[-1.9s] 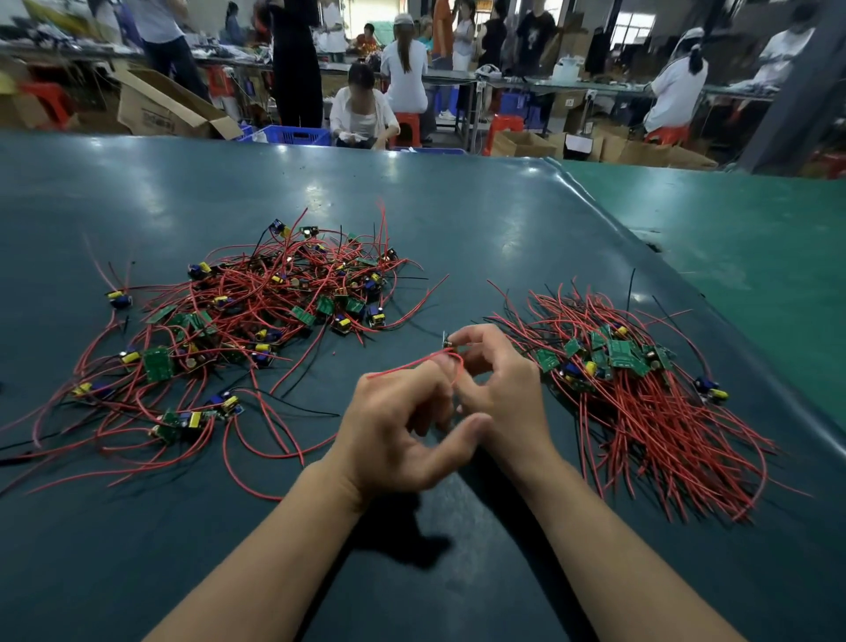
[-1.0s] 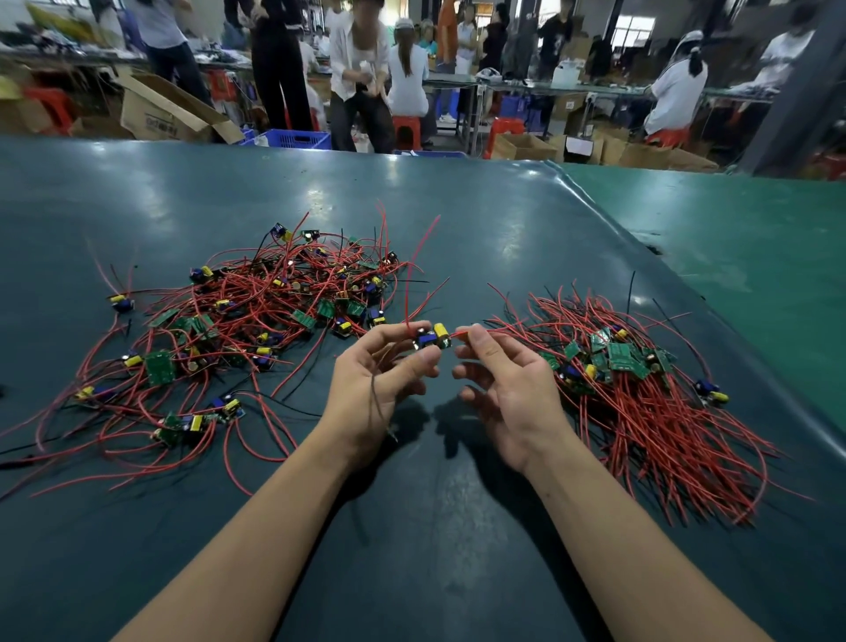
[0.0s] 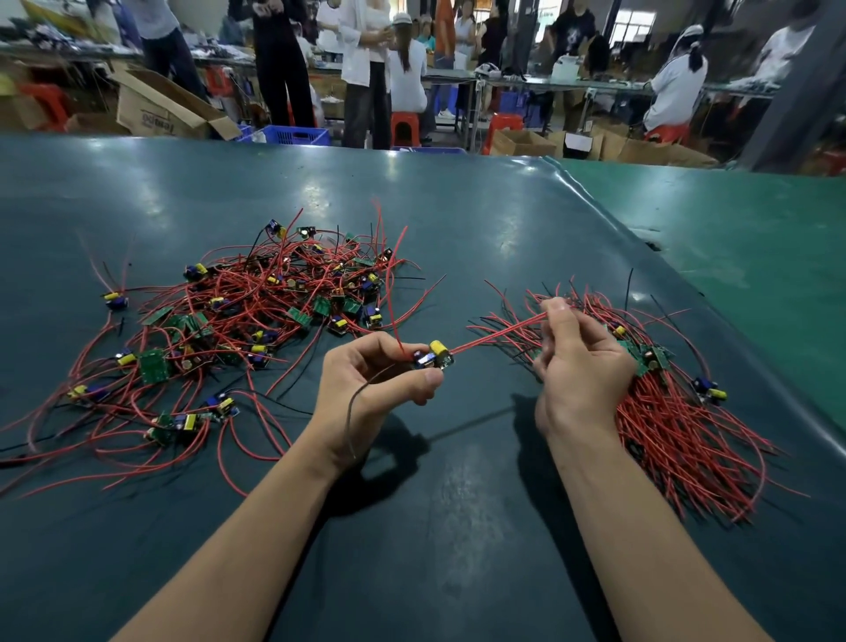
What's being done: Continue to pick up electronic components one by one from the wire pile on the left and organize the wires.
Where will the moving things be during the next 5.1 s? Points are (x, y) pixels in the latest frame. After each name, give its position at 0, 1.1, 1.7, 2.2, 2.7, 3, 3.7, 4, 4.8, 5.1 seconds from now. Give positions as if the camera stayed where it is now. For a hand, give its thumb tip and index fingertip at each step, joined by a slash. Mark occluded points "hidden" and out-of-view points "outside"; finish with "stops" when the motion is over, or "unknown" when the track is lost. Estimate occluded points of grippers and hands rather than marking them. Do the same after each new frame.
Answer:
small circuit board with red and black wires: (432, 356) (420, 341) (432, 374) (438, 392) (425, 394) (382, 345) (437, 362) (439, 370) (445, 399) (385, 328)
left hand: (443, 385)/(423, 370) (413, 335)/(459, 342) (432, 363)/(461, 377) (442, 385)/(465, 411) (431, 387)/(445, 414) (387, 340)/(408, 353) (448, 369)/(450, 385) (457, 392)/(432, 395) (461, 425)/(422, 401) (395, 322)/(413, 350)
right hand: (550, 300)/(545, 317) (453, 339)/(429, 340) (454, 361)/(437, 360) (501, 314)/(512, 331) (533, 302)/(547, 330) (530, 299)/(516, 316) (449, 352)/(429, 377) (451, 352)/(428, 363) (546, 305)/(523, 320) (514, 308)/(475, 344)

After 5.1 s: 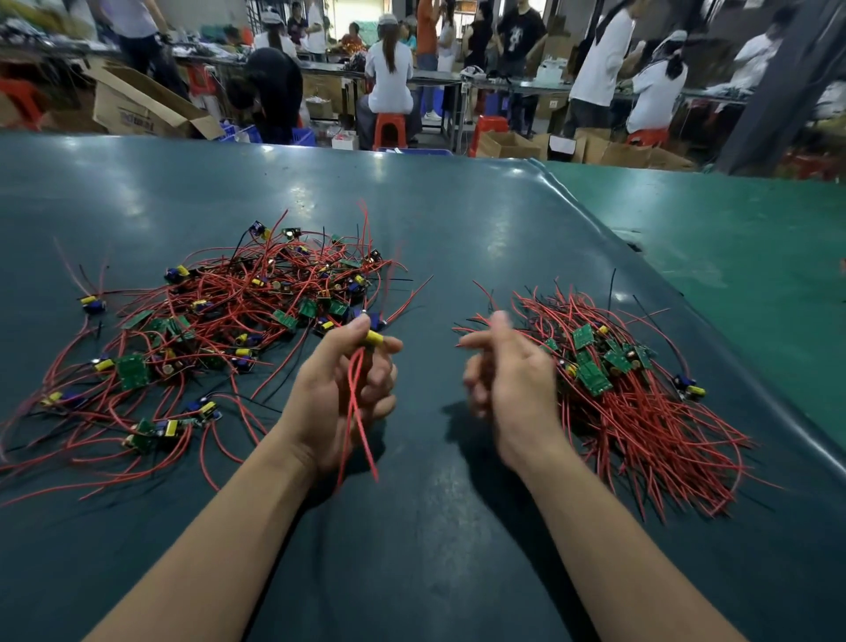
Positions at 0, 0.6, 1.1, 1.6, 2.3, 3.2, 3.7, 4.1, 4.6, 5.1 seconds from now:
small circuit board with red and black wires: (371, 330) (452, 331) (592, 310) (624, 351) stops
small circuit board with red and black wires: (242, 360) (242, 360) (242, 360) (257, 352) (275, 343) (446, 330) (412, 354) (399, 336) (371, 329) (407, 376)
left hand: (381, 323)/(400, 351) (388, 329)/(419, 346) (357, 313)/(396, 333) (316, 337)/(301, 315) (279, 347)/(264, 327) (442, 360)/(427, 324) (426, 354)/(425, 348) (397, 334)/(400, 329) (366, 321)/(375, 321) (411, 329)/(431, 396)
right hand: (500, 309)/(461, 345) (455, 321)/(447, 358) (565, 305)/(547, 298) (487, 320)/(470, 316) (456, 341)/(439, 336) (464, 327)/(458, 328) (433, 337)/(433, 359) (508, 302)/(494, 321) (528, 302)/(501, 319) (424, 357)/(406, 368)

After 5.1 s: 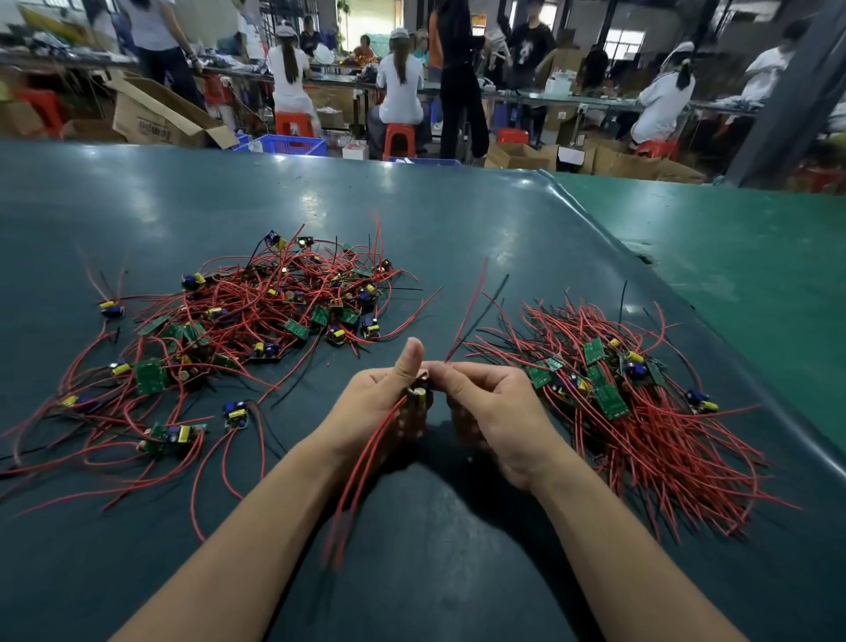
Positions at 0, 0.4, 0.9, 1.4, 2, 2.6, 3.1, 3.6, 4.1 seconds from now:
small circuit board with red and black wires: (420, 387) (441, 399) (441, 394) (432, 409) (427, 422) (413, 395) (421, 409) (421, 418) (408, 379)
left hand: (423, 339)/(442, 406) (457, 386)/(443, 404) (449, 367)/(461, 389) (442, 381)/(446, 405) (452, 404)/(438, 421) (435, 373)/(433, 396) (435, 385)/(437, 407) (441, 398)/(435, 421) (421, 351)/(442, 359)
right hand: (436, 367)/(417, 377) (456, 344)/(438, 366) (443, 366)/(444, 376) (454, 358)/(444, 369) (500, 340)/(482, 347) (530, 317)/(512, 333) (459, 342)/(446, 363) (514, 323)/(498, 343) (417, 371)/(412, 399)

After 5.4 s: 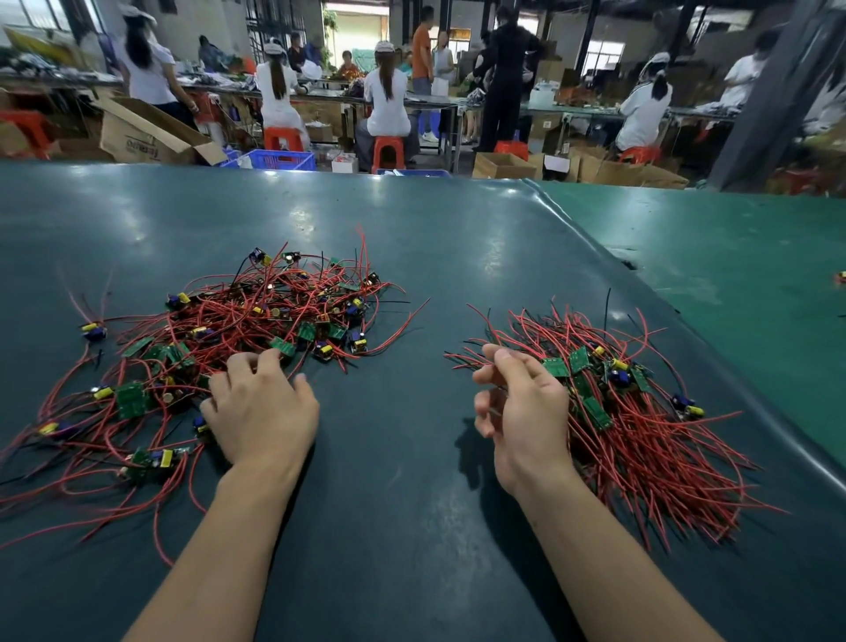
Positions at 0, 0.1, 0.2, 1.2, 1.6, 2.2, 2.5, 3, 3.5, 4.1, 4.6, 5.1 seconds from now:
small circuit board with red and black wires: hidden hidden hidden (265, 346) (349, 339) (426, 381) (416, 371) (405, 365) (414, 370) (410, 372) (411, 377) (404, 370)
left hand: (297, 375)/(272, 358) (294, 374)/(276, 361) (292, 375)/(286, 367) (269, 347)/(248, 332) (352, 345)/(348, 324) (428, 375)/(427, 374) (406, 369)/(413, 365) (399, 365)/(406, 369) (410, 372)/(411, 378) (411, 372)/(403, 391) (409, 379)/(407, 392) (404, 373)/(403, 385)
right hand: (495, 356)/(481, 353) (489, 357)/(478, 356) (486, 357)/(474, 356) (469, 361)/(458, 363) (450, 363)/(438, 365) (428, 361)/(439, 367) (437, 355)/(438, 372) (442, 355)/(443, 371) (422, 368)/(416, 369) (474, 336)/(463, 350) (488, 345)/(481, 338) (494, 345)/(485, 340)

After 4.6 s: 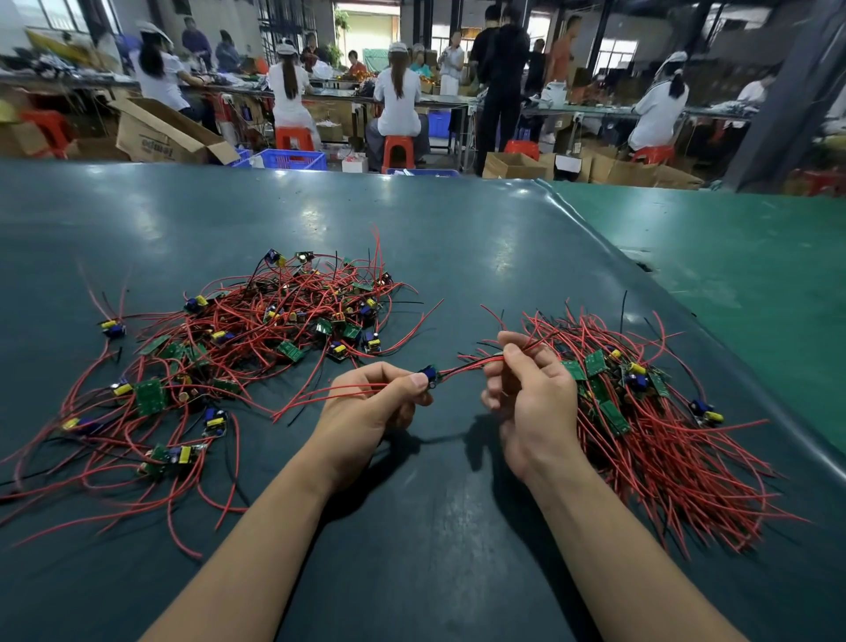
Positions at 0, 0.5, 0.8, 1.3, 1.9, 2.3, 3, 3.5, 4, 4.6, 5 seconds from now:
small circuit board with red and black wires: (427, 377) (421, 370) (403, 363) (408, 363) (404, 361) (348, 340) (426, 388) (423, 382) (382, 357) (427, 376) (521, 339)
left hand: (426, 379)/(423, 392) (420, 373)/(419, 386) (402, 363)/(402, 379) (402, 364)/(403, 374) (397, 361)/(398, 376) (340, 334)/(339, 348) (434, 398)/(434, 370) (431, 388)/(433, 360) (384, 363)/(385, 337) (429, 388)/(429, 347) (366, 346)/(363, 329)
right hand: (504, 346)/(497, 339) (510, 347)/(501, 341) (499, 344)/(498, 347) (511, 344)/(503, 340) (520, 332)/(506, 339) (542, 327)/(522, 343) (434, 372)/(423, 367) (475, 338)/(468, 365) (588, 322)/(546, 321) (433, 364)/(429, 405) (540, 331)/(507, 386)

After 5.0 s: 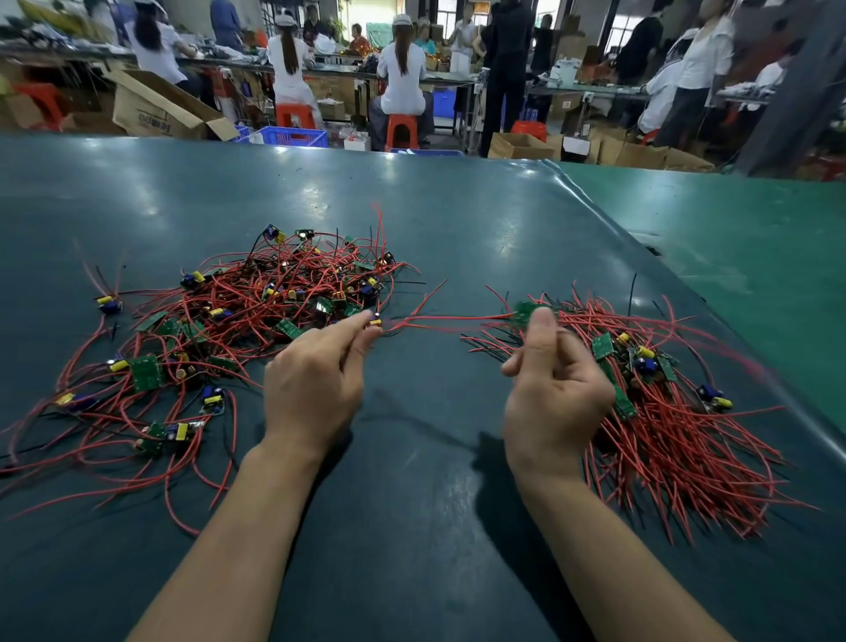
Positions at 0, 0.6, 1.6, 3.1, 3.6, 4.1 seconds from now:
small circuit board with red and black wires: (530, 315) (627, 339) (641, 354) stops
small circuit board with red and black wires: (290, 330) (290, 330) hidden (319, 368) (369, 340) (438, 345)
left hand: (367, 325)/(364, 307) (310, 341)/(272, 308) (310, 341)/(301, 315) (340, 350)/(331, 348) (389, 333)/(387, 319) (405, 340)/(400, 339)
right hand: (548, 310)/(512, 367) (598, 339)/(575, 337) (474, 339)/(453, 364) (518, 341)/(506, 351) (509, 344)/(501, 358) (462, 343)/(456, 345)

